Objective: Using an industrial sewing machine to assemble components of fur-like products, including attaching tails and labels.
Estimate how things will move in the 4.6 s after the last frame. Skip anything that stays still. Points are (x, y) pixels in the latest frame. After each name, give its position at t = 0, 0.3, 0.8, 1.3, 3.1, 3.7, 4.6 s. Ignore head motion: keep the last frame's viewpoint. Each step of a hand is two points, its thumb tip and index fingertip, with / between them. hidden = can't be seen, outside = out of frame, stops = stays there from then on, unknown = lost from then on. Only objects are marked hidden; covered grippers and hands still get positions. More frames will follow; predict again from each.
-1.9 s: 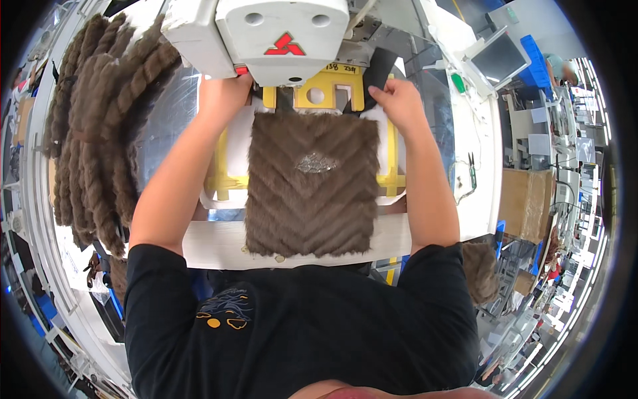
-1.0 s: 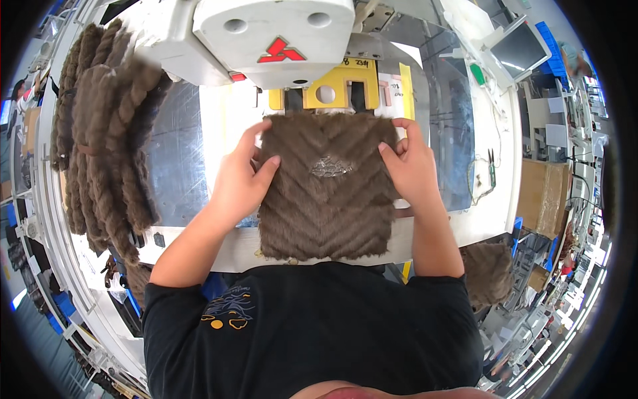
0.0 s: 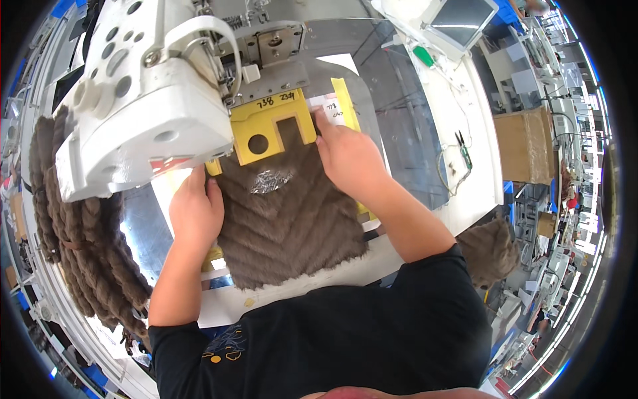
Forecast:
brown rectangular fur panel: (284, 211) (286, 213) (286, 209) (292, 202) (259, 241) stops
brown fur tail strip: hidden hidden hidden hidden hidden (140, 336) (196, 255)
left hand: (209, 181)/(201, 163) (208, 187)/(201, 170) (209, 184)/(205, 167) (214, 181)/(209, 160) (109, 214)/(96, 212) (91, 292)/(93, 285) (138, 277)/(145, 228)
right hand: (322, 142)/(323, 117) (324, 150)/(326, 127) (329, 144)/(323, 113) (333, 133)/(327, 118) unknown

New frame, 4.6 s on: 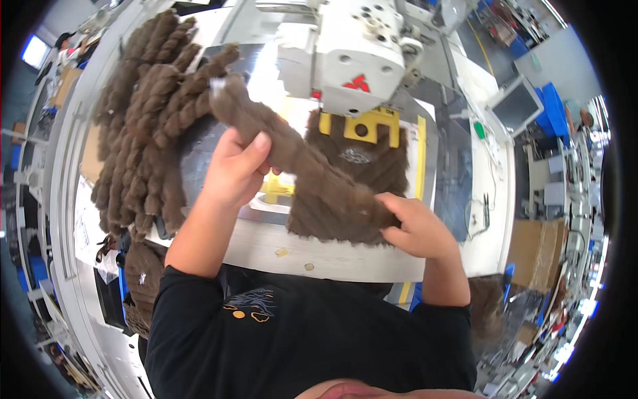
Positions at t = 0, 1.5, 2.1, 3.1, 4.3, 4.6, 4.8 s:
brown fur tail strip: (304, 162) (372, 220) (367, 216) (349, 207) (332, 210) (331, 205) (332, 204)
left hand: (266, 139)/(282, 119) (362, 174)/(353, 169) (369, 174)/(363, 163) (329, 158)/(343, 140) (325, 140)/(331, 133) stops
right hand: (386, 229)/(375, 200) (356, 194)/(362, 185) (363, 161)/(365, 154) (345, 120)/(350, 107) (358, 130)/(358, 125) (355, 141)/(343, 135) (352, 138)/(343, 133)

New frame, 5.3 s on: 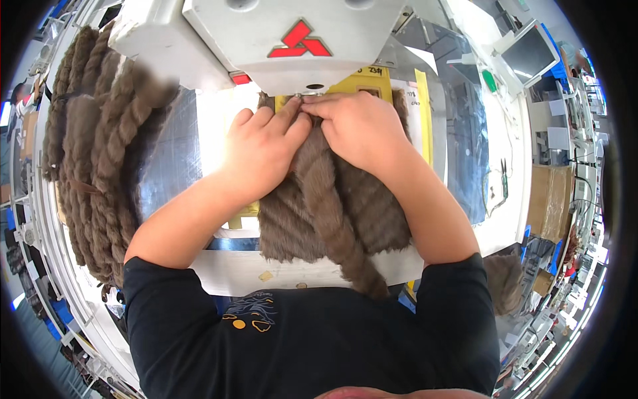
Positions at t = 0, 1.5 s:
brown fur tail strip: (327, 204) (347, 208)
left hand: (288, 147)/(303, 117) (305, 167)/(321, 141)
right hand: (330, 118)/(312, 109) (344, 112)/(326, 104)

